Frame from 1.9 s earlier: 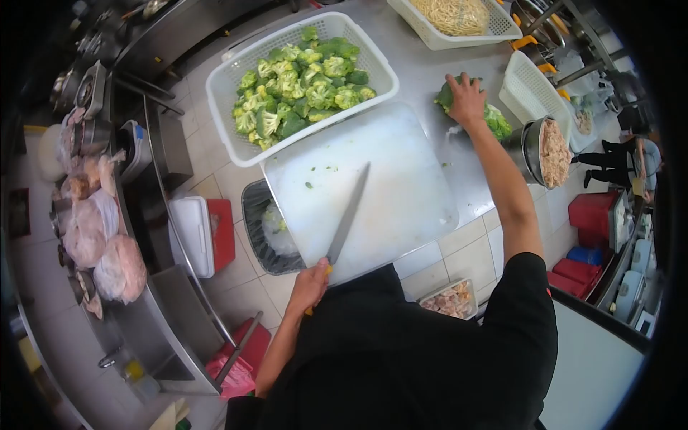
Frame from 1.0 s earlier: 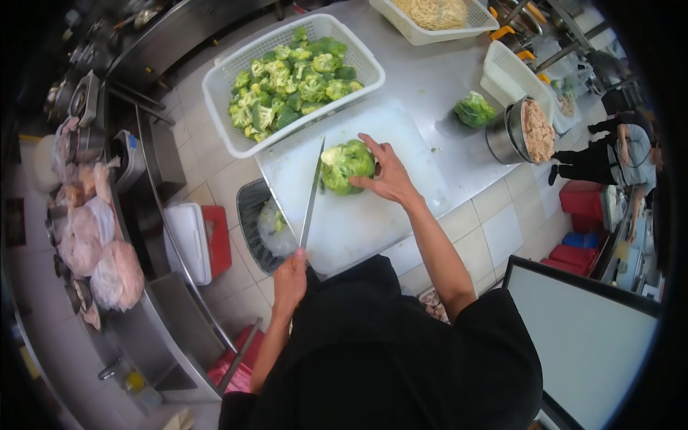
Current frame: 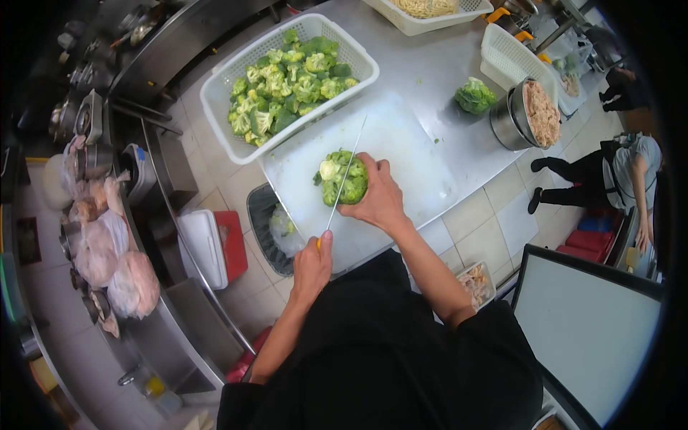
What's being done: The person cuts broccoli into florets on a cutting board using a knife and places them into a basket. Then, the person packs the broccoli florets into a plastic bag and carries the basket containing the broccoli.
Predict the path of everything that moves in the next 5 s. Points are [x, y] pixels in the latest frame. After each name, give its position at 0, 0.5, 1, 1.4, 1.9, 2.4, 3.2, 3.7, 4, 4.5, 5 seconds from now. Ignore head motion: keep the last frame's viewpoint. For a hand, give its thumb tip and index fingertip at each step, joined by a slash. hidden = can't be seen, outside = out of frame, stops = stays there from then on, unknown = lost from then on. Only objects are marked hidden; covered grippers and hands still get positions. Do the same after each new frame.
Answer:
long knife with yellow handle: [337, 202] [336, 203] [336, 205] [336, 210] [321, 207] [331, 209] [336, 204] [333, 193] [333, 202] [315, 225] [321, 205]
left hand: [328, 232]/[322, 248] [326, 233]/[321, 249] [325, 235]/[320, 249] [325, 238]/[320, 253] [305, 251]/[308, 269] [324, 236]/[320, 251] [326, 233]/[321, 260] [318, 225]/[318, 257] [320, 240]/[323, 268] [307, 265]/[314, 289] [311, 252]/[315, 264]
right hand: [349, 202]/[359, 158] [350, 200]/[360, 168] [360, 174]/[364, 159] [377, 140]/[376, 99] [350, 188]/[358, 155] [345, 200]/[357, 165] [350, 199]/[355, 174] [375, 189]/[379, 171] [361, 121]/[364, 92] [354, 137]/[343, 115] [341, 192]/[345, 161]

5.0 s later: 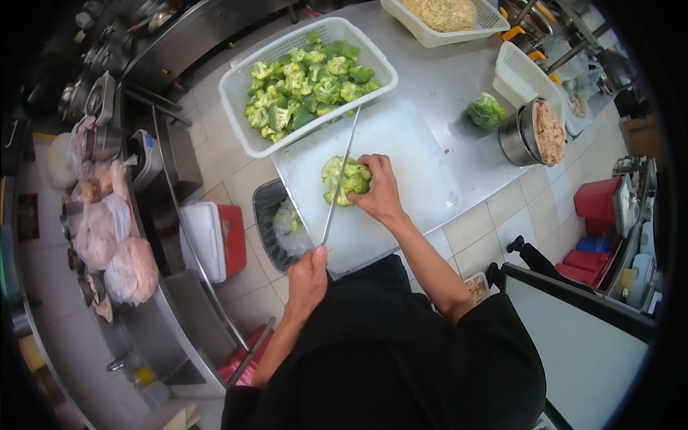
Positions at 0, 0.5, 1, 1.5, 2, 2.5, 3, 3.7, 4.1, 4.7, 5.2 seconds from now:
long knife with yellow handle: [333, 204] [340, 205] [329, 198] [327, 206] [331, 213] [330, 220] [317, 213] [307, 220] [318, 211] [323, 208] [322, 218]
broccoli head: [346, 180] [342, 185] [334, 188] [334, 188] [334, 194] [329, 191] [325, 189] [322, 192] [330, 189] [320, 198] [329, 198]
left hand: [321, 249]/[322, 261] [329, 234]/[323, 252] [315, 230]/[318, 255] [314, 240]/[320, 265] [316, 247]/[317, 267] [320, 255]/[318, 272] [309, 249]/[311, 266] [299, 256]/[304, 277] [308, 252]/[317, 270] [315, 243]/[325, 267] [313, 256]/[317, 273]
right hand: [353, 193]/[360, 163] [351, 197]/[357, 171] [372, 175]/[377, 158] [347, 132]/[353, 108] [346, 202]/[353, 182] [342, 201]/[349, 187] [271, 111]/[291, 84] [326, 184]/[332, 166] [349, 194]/[346, 173] [323, 165]/[339, 142] [341, 204]/[337, 176]

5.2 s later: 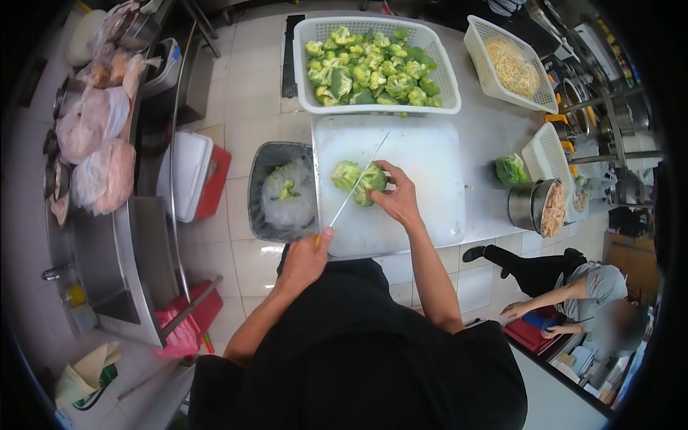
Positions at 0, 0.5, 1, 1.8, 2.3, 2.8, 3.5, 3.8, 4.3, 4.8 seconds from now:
long knife with yellow handle: [348, 197] [332, 199] [341, 204] [324, 211] [346, 224] [342, 223] [350, 220] [346, 211] [326, 235] [357, 206]
broccoli head: [359, 181] [354, 182] [357, 183] [385, 200] [393, 183] [394, 178] [398, 172] [394, 167] stops
left hand: [328, 230]/[318, 248] [316, 235]/[309, 257] [329, 239]/[319, 260] [302, 248]/[297, 274] [319, 255]/[305, 278] [316, 255]/[303, 279] [325, 256]/[306, 267] [322, 249]/[305, 263] [322, 246]/[306, 263] [337, 237]/[320, 254]
right hand: [369, 191]/[375, 164] [359, 190]/[373, 171] [354, 191]/[370, 175] [386, 211]/[392, 184] [382, 197]/[401, 193] [381, 189]/[394, 196] [395, 182]/[401, 187] [390, 186]/[397, 193] [401, 73]/[395, 64] [394, 179]/[404, 165]

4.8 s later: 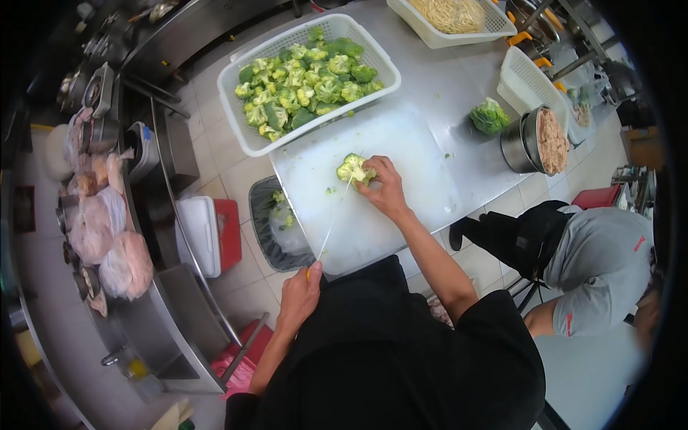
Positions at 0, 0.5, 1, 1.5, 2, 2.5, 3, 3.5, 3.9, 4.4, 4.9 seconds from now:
long knife with yellow handle: [330, 226] [334, 216] [309, 210] [319, 229] [340, 208] [299, 222] [329, 209] [334, 212] [331, 225] [325, 226] [303, 263]
broccoli head: [355, 170] [351, 170] [336, 167] [344, 30] [357, 50] stops
broccoli head: [489, 117] [489, 117] [489, 117] [489, 117] [490, 110] [384, 146] [352, 164] [348, 177] stops
left hand: [318, 263]/[313, 280] [320, 251]/[310, 267] [298, 252]/[304, 275] [307, 267]/[313, 292] [329, 239]/[336, 267] [294, 265]/[302, 285] [319, 253]/[320, 267] [324, 251]/[322, 267] [320, 265]/[317, 277] [309, 264]/[305, 280] [297, 273]/[292, 290]
right hand: [360, 184]/[364, 166] [360, 182]/[362, 168] [331, 179]/[336, 157] [350, 26]/[373, 13] [472, 110]/[500, 102] [382, 163]/[398, 134] [351, 192]/[365, 146] [356, 195]/[362, 160] [354, 191]/[364, 171] [334, 116]/[337, 71] [358, 189]/[352, 152]

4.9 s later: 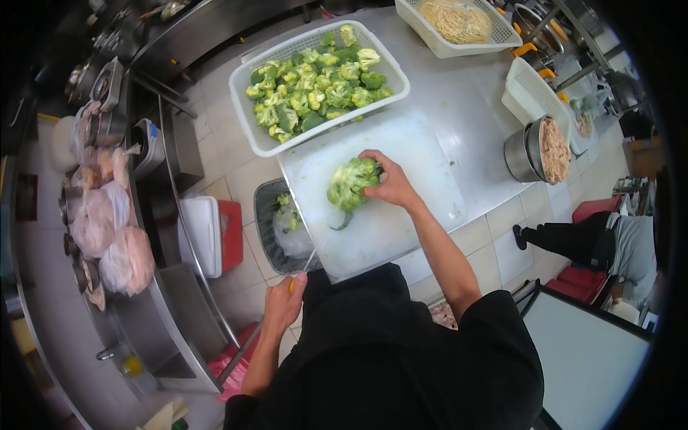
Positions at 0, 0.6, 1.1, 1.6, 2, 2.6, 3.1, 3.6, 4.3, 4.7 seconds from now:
long knife with yellow handle: [308, 263] [344, 201] [347, 201] [339, 192] [342, 197] [337, 204] [338, 208] [339, 204] [342, 200] [308, 138]
broccoli head: [353, 183] [350, 179] [352, 178] [346, 177] [346, 177] [345, 183] [346, 180] [348, 179] [342, 161] [342, 161]
left hand: [302, 273]/[296, 291] [334, 229]/[328, 247] [335, 225]/[327, 245] [323, 220]/[317, 244] [331, 225]/[325, 246] [317, 238]/[316, 263] [325, 248]/[325, 264] [324, 230]/[316, 252] [324, 231]/[313, 255] [341, 194]/[333, 199]
right hand: [365, 192]/[360, 156] [357, 196]/[369, 161] [366, 190]/[379, 163] [379, 175]/[393, 147] [272, 83]/[292, 65] [360, 189]/[356, 160] [353, 200]/[362, 176] [355, 192]/[363, 176] [382, 200]/[388, 183] [342, 197]/[355, 176]

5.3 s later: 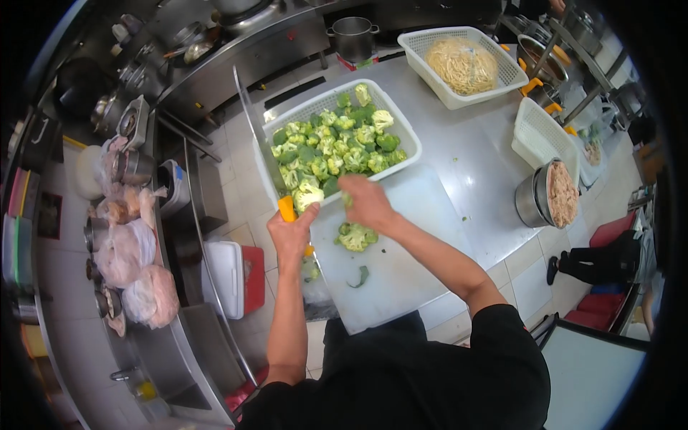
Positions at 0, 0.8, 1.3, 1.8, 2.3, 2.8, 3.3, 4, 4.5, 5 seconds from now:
long knife with yellow handle: [270, 163] [314, 238] [339, 261] [341, 255] [352, 256] [345, 276] [336, 281] [341, 282] [373, 286] [312, 288]
broccoli head: [356, 235] [356, 234] [364, 240] [353, 250] [353, 246] [354, 254] [354, 253] [354, 260] [430, 230] [379, 250]
left hand: [312, 205]/[302, 213] [323, 277]/[318, 287] [332, 298]/[337, 312] [332, 298]/[342, 309] [343, 291]/[345, 305] [331, 311]/[336, 324] [326, 316]/[333, 332] [331, 313]/[332, 329] [356, 314]/[353, 332] [309, 315]/[323, 335]
right hand: [350, 197]/[343, 182] [363, 242]/[361, 218] [370, 254]/[371, 225] [359, 265]/[360, 234] [362, 252]/[362, 230] [317, 150]/[335, 127] [366, 268]/[360, 239] [353, 277]/[357, 250] [422, 237]/[444, 219] [373, 259]/[381, 242]

